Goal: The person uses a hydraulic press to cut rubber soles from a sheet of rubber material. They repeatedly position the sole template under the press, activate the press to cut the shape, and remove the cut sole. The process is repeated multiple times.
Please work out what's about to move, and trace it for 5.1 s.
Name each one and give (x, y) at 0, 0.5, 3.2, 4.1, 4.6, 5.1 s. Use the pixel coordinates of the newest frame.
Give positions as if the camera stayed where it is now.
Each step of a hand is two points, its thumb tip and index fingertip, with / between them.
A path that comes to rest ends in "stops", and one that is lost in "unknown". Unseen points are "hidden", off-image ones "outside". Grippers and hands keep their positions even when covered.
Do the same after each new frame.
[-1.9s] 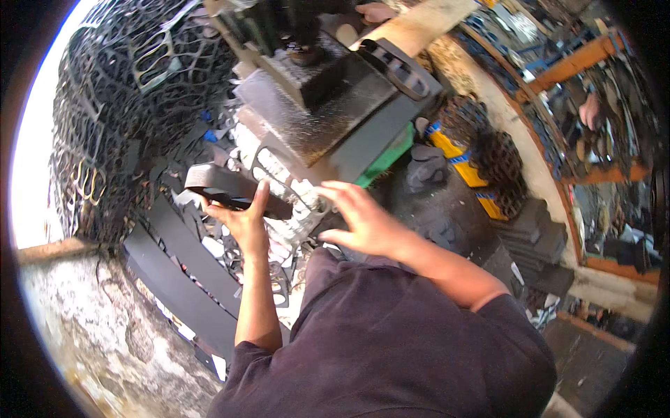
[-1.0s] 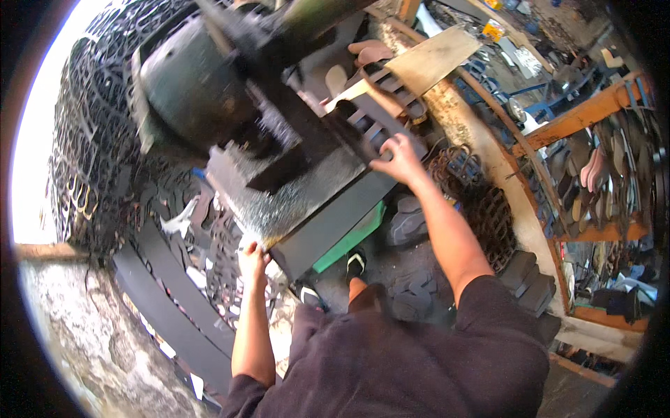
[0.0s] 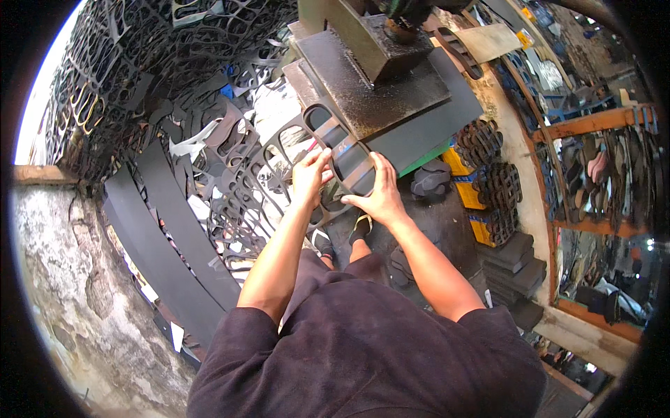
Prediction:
metal sole cutting die: (459, 52) (459, 52) (459, 52) (459, 52) (459, 52) (465, 69)
metal sole cutting die with blue mark: (337, 148) (359, 144) (328, 163) (482, 100) (438, 47) (448, 60)
dark gray rubber sheet: (408, 138) (423, 130) (408, 135) (408, 135) (392, 156) (391, 153)
left hand: (329, 152)/(324, 153) (342, 134)/(325, 118) (335, 147)/(305, 149) (425, 132)/(396, 95) (342, 198)/(316, 190) (307, 160)/(297, 156)
right hand: (346, 199)/(373, 155) (371, 185)/(390, 153) (552, 26)/(568, 13) (430, 148)/(475, 123) (431, 69)/(438, 57) (465, 78)/(465, 79)

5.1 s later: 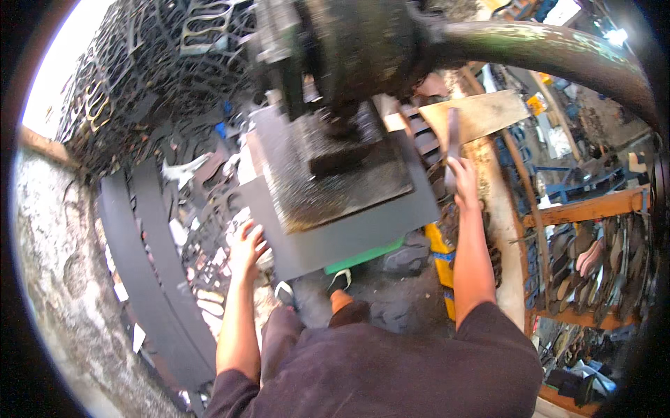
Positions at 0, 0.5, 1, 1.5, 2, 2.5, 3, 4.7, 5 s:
metal sole cutting die: (452, 148) (271, 222) (293, 222) (300, 226) (350, 207) hidden hidden (204, 245) (305, 267)
dark gray rubber sheet: (345, 235) (365, 227) (375, 222) (374, 225) (428, 170) (436, 150) (466, 197) (369, 225) (376, 243)
long metal press lever: (544, 50) (544, 50) (544, 50) (544, 50) (544, 50) (544, 50) (462, 44) hidden (488, 39)
cut black rubber sole: hidden hidden hidden hidden hidden hidden hidden (203, 235) (312, 256)
left hand: (259, 228)/(254, 220) (263, 223)/(267, 219) (280, 217)/(272, 202) (280, 220)/(274, 202) (248, 201)/(255, 195) (276, 138)/(271, 114) unknown
right hand: (448, 160)/(450, 159) (276, 256)/(289, 249) (307, 273)/(328, 246) (326, 269)/(343, 244) (359, 222)/(380, 201) (389, 204)/(402, 194) (541, 250)/(565, 251) (333, 245)/(350, 215) (310, 260)/(326, 248)

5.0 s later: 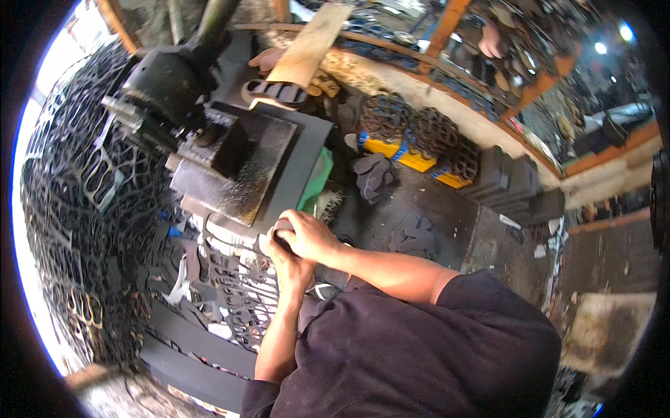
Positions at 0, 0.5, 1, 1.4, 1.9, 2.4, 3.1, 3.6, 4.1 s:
metal sole cutting die: (281, 238) (306, 271) (277, 246) (310, 96) (293, 75) stops
metal sole cutting die with blue mark: (275, 92) (275, 92) (275, 92) (275, 92) (272, 95) (236, 229) (246, 233) (248, 232) (263, 206)
dark gray rubber sheet: (296, 167) (296, 167) (296, 167) (293, 167) (297, 180) (290, 195) (292, 187) (292, 180) (298, 139)
cut black rubber sole: (283, 230) (351, 261) hidden hidden hidden hidden hidden hidden hidden
left hand: (314, 249)/(272, 229) (325, 287)/(293, 255) (300, 251)/(255, 238) (258, 236)/(241, 241) (258, 240)/(245, 239) (252, 259)/(253, 254) (246, 226)/(237, 223) (247, 223)/(234, 217) (233, 248)/(236, 247)
right hand: (283, 234)/(286, 216) (366, 245)/(364, 247) (333, 249)/(339, 232) (321, 130)/(336, 105) (289, 111)/(293, 95) (294, 258)/(289, 224) (297, 251)/(293, 211) (300, 243)/(295, 206) (302, 204)/(301, 175)

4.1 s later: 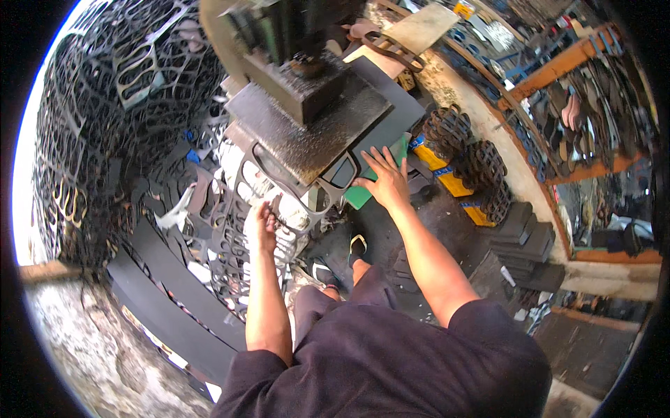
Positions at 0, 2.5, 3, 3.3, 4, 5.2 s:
metal sole cutting die with blue mark: (337, 170) (337, 170) (254, 226) (266, 215) (386, 258) (374, 64)
dark gray rubber sheet: (385, 117) (422, 108) (370, 152) (376, 149) (376, 149) (349, 179)
cut black rubber sole: hidden hidden (242, 221) (256, 211) (398, 253) hidden
left hand: (261, 200)/(263, 199) (298, 221)/(291, 212) (241, 227)/(240, 210) (289, 242)/(237, 217) (377, 270)/(401, 237) (294, 214)/(281, 212)
right hand: (355, 182)/(365, 153) (503, 15)/outside (342, 209)/(341, 175) (315, 217)/(305, 169) (406, 244)/(397, 245) (368, 67)/(373, 65)

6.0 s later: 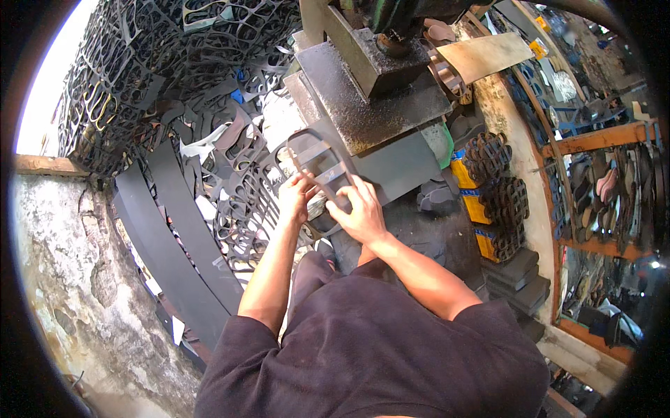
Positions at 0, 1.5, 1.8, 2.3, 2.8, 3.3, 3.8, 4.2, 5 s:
metal sole cutting die: (322, 169) (383, 150) hidden hidden hidden hidden (321, 178) (282, 179) (469, 67)
dark gray rubber sheet: (393, 169) (431, 130) (428, 78) (461, 79) (461, 79) (436, 78) (381, 170) (368, 159) (371, 161)
long metal press lever: outside outside outside outside (441, 100) (584, 38) hidden hidden (582, 5)
left hand: (309, 176)/(309, 171) (293, 148)/(296, 148) (281, 113)/(283, 109) unknown
right hand: (332, 206)/(342, 193) (388, 168)/(406, 142) (382, 137)/(399, 121) unknown

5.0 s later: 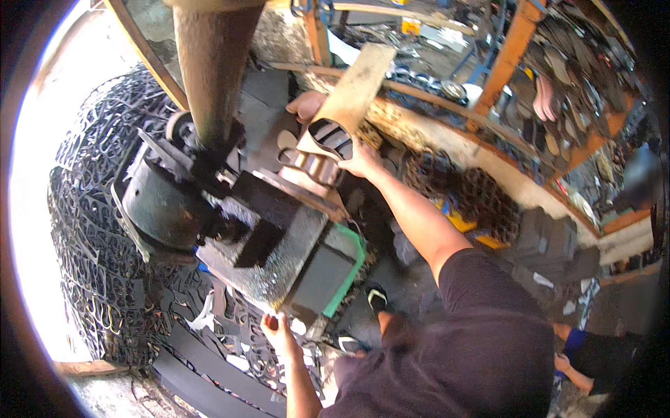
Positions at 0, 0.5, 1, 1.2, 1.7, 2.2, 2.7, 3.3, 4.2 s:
metal sole cutting die with blue mark: (311, 165) (311, 165) (311, 165) (311, 165) (311, 165) (311, 165) (316, 166) (290, 327) (306, 300)
dark gray rubber sheet: (319, 277) (323, 275) (320, 266) (320, 263) (316, 261) (328, 265) (337, 276) (315, 315) (337, 261)
left hand: (281, 317)/(267, 313) (296, 303)/(280, 299) (300, 300)/(287, 297) (294, 299)/(286, 293) (293, 301)/(288, 294) (293, 293)/(286, 288) (294, 304)/(290, 297) (296, 322)/(297, 316) (288, 297)/(275, 289)
right hand: (339, 166)/(356, 133) (343, 166)/(350, 147) (387, 296)/(395, 282) (377, 307)/(383, 293) (356, 304)/(359, 288) (339, 213)/(344, 197) (326, 185)/(329, 155) (331, 355)/(330, 333) (336, 319)/(323, 279)

